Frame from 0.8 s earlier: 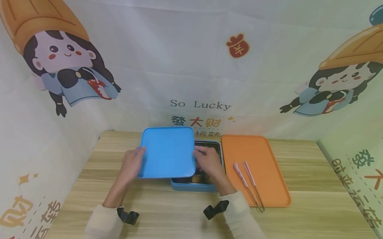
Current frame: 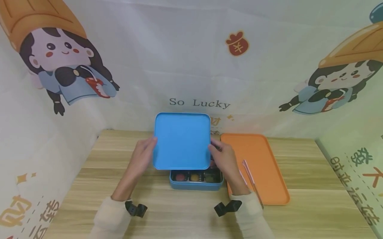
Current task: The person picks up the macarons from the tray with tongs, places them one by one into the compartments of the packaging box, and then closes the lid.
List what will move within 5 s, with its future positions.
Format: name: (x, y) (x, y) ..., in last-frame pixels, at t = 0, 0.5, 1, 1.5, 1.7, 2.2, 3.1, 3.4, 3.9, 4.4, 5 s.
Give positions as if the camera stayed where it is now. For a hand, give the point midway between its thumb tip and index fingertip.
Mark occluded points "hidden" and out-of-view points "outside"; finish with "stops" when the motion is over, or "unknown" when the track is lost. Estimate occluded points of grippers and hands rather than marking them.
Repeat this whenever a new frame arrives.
blue box lid: (182, 141) (188, 134) (193, 132) (197, 139) (198, 142) (196, 148) (197, 157) stops
left hand: (154, 136) (155, 131) (157, 131) (162, 136) (165, 136) (167, 146) (169, 157) stops
right hand: (203, 139) (210, 136) (220, 135) (220, 134) (219, 138) (214, 147) (212, 154) stops

